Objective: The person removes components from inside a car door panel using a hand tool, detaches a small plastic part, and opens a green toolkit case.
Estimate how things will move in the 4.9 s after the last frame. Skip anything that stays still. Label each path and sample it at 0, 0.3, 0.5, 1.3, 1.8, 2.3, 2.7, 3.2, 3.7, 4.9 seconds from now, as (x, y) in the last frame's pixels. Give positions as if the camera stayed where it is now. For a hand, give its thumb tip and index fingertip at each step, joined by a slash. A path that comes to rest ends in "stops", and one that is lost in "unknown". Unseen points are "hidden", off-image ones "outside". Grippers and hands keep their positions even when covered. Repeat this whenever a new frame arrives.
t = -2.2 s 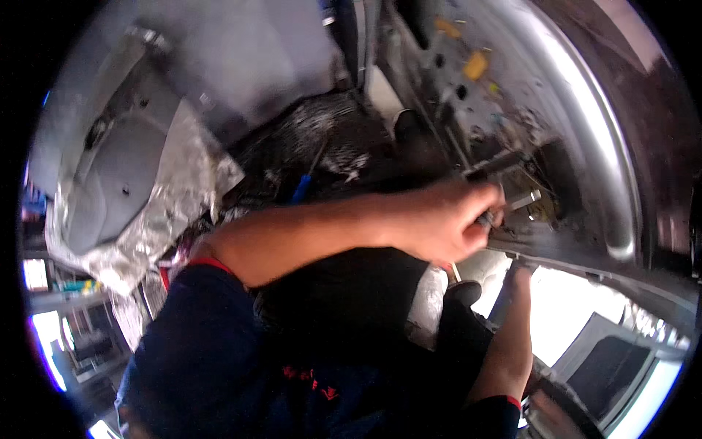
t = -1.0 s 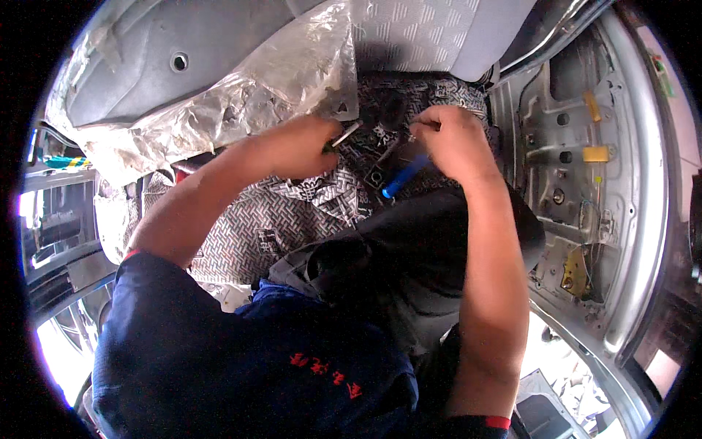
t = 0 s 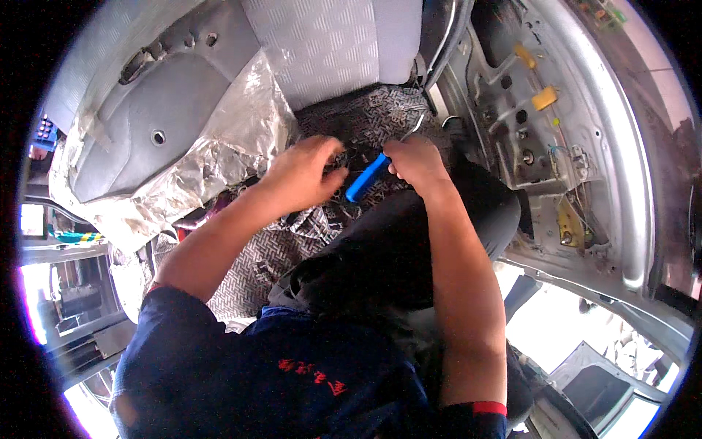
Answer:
blue-handled pry tool: (383, 160) (456, 157) (554, 232) (557, 254) (555, 242) (546, 252) (496, 254) (477, 261) (481, 257) (506, 249)
left hand: (340, 170)/(337, 149) (428, 172)/(432, 144) (518, 226)/(541, 213) (528, 254)/(546, 243) (535, 236)/(544, 222) (519, 248)/(518, 236) (571, 221)/(589, 213) (558, 222)/(558, 208) (553, 217)/(557, 198) (574, 213)/(582, 209)
right hand: (386, 151)/(392, 163) (461, 144)/(454, 149) (558, 229)/(557, 216) (570, 248)/(571, 237) (569, 241)/(564, 233) (560, 241)/(559, 231) (518, 233)/(516, 228) (498, 248)/(497, 243) (505, 238)/(504, 232) (520, 223)/(513, 217)

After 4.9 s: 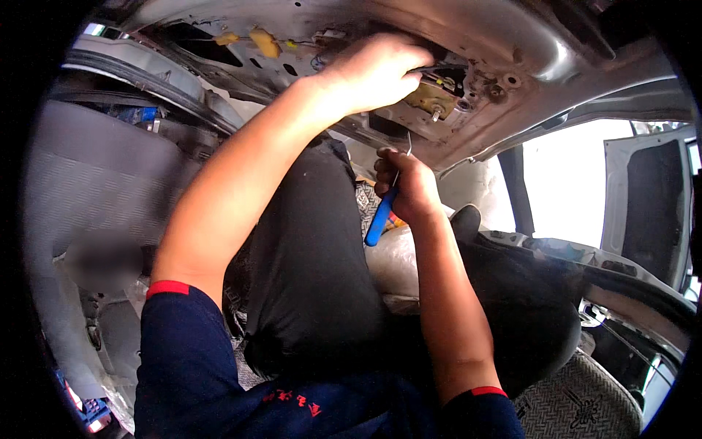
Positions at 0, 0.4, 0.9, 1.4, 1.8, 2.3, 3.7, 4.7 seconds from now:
blue-handled pry tool: (392, 193) (399, 206) (465, 153) (460, 151) (450, 149) stops
left hand: (418, 77)/(425, 61) (437, 81)/(439, 65) (435, 71)/(420, 68) (420, 68)/(415, 57) (427, 79)/(424, 57) (434, 81)/(423, 59) (438, 84)/(428, 61) (438, 85)/(428, 60)
right hand: (392, 147)/(380, 150) (380, 176)/(377, 180) (449, 154)/(452, 169) (447, 116)/(440, 142) (446, 115)/(433, 145) (449, 115)/(435, 145) (449, 116)/(437, 149) (448, 115)/(439, 150)

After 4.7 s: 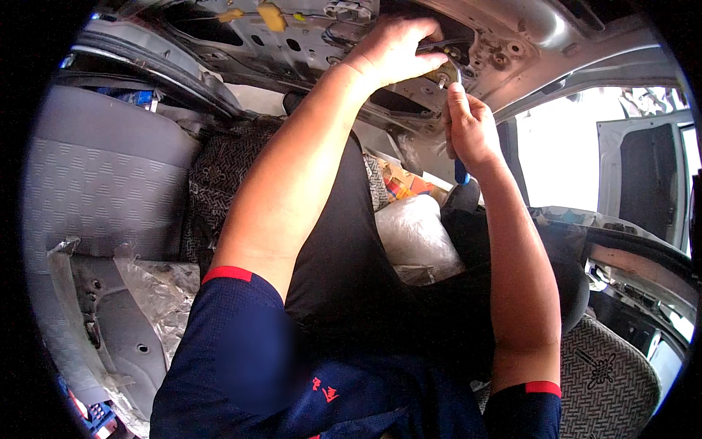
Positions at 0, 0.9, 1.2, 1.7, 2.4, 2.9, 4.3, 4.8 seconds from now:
blue-handled pry tool: (458, 116) (457, 119) (448, 120) (437, 130) (478, 148) (471, 152) (477, 202) (465, 206)
left hand: (443, 57)/(432, 34) (443, 54)/(432, 37) (441, 52)/(427, 37) (443, 52)/(442, 37) (417, 48)/(423, 30) (414, 41)/(420, 28) (462, 58)/(436, 63) (426, 45)/(430, 46)
right hand: (453, 84)/(445, 117) (455, 83)/(446, 118) (450, 81)/(437, 115) (443, 93)/(425, 126) (455, 128)/(456, 148) (450, 133)/(445, 145) (467, 196)/(453, 176) (453, 199)/(440, 185)

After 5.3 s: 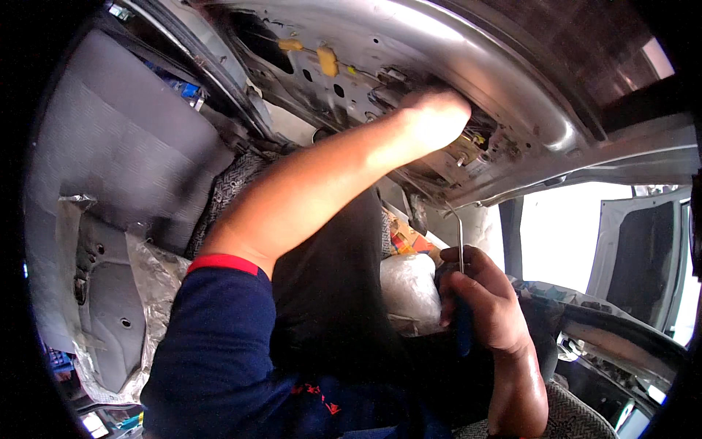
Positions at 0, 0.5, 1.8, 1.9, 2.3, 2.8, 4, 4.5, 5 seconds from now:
blue-handled pry tool: (462, 280) (456, 290) (447, 289) (442, 289) (444, 274) (455, 173) (451, 125) (455, 128) (460, 126)
left hand: (447, 120)/(443, 120) (439, 121)/(435, 118) (399, 94)/(365, 66) (404, 96)/(364, 67) (418, 95)/(375, 65) (412, 98)/(374, 59) (418, 101)/(379, 74) stops
right hand: (455, 273)/(445, 257) (449, 290)/(437, 264) (439, 289)/(429, 270) (435, 288)/(425, 269) (436, 280)/(430, 248) (447, 178)/(445, 175) (460, 155)/(463, 147) (464, 157)/(463, 141) (461, 155)/(460, 141)

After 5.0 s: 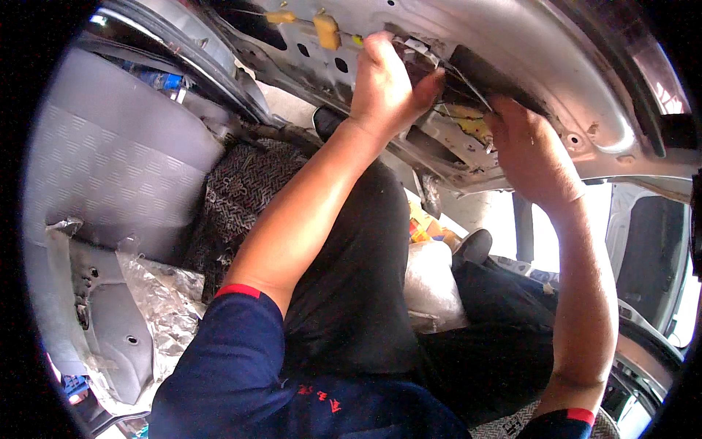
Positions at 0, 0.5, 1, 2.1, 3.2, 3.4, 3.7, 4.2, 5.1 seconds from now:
blue-handled pry tool: (490, 110) (487, 108) (457, 123) (443, 145) (407, 127) (409, 126) (414, 124) (407, 116) (430, 122)
gray inner door handle: (418, 58) (415, 58) (406, 59) (391, 55) (386, 58) (392, 61) (384, 61) (386, 64) (400, 65)
left hand: (439, 76)/(392, 42) (437, 77)/(394, 43) (432, 76)/(388, 40) (419, 53)/(389, 40) (401, 60)/(378, 43) (398, 64)/(377, 45) (391, 62)/(374, 43) (392, 69)/(378, 46) (419, 79)/(392, 49)
right hand: (491, 142)/(490, 127) (492, 133)/(493, 122) (458, 121)/(460, 135) (434, 140)/(433, 144) (398, 125)/(397, 128) (398, 122)/(396, 124) (406, 114)/(405, 117) (409, 111)/(399, 127) (423, 119)/(415, 138)

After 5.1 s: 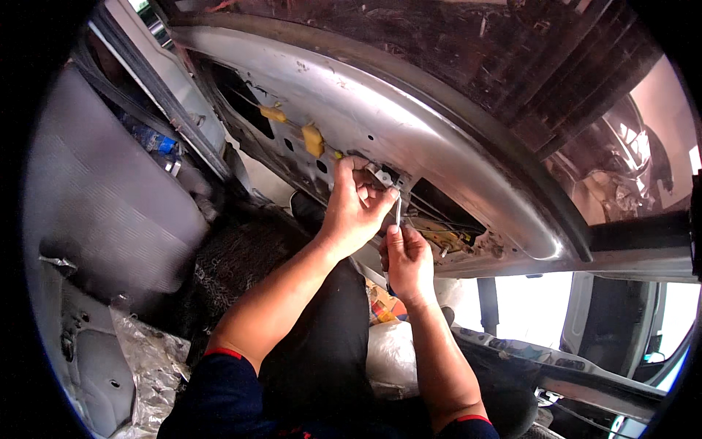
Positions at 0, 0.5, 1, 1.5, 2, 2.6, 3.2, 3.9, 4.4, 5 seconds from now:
blue-handled pry tool: (397, 228) (393, 231) (394, 236) (408, 246) (402, 240) (403, 243) (418, 239) (398, 242) (404, 239) (416, 228)
left hand: (390, 192)/(369, 163) (391, 200)/(371, 167) (390, 201)/(368, 166) (388, 197)/(366, 166) (390, 193)/(368, 167) (407, 194)/(375, 167) (393, 198)/(366, 168) (390, 197)/(365, 169) (394, 182)/(367, 159) (388, 190)/(368, 163)
right hand: (391, 226)/(383, 241) (388, 229)/(379, 245) (387, 236)/(375, 250) (395, 236)/(413, 210) (389, 229)/(403, 197) (391, 230)/(405, 196) (403, 236)/(422, 202) (387, 239)/(386, 228) (404, 234)/(401, 235) (412, 198)/(404, 180)

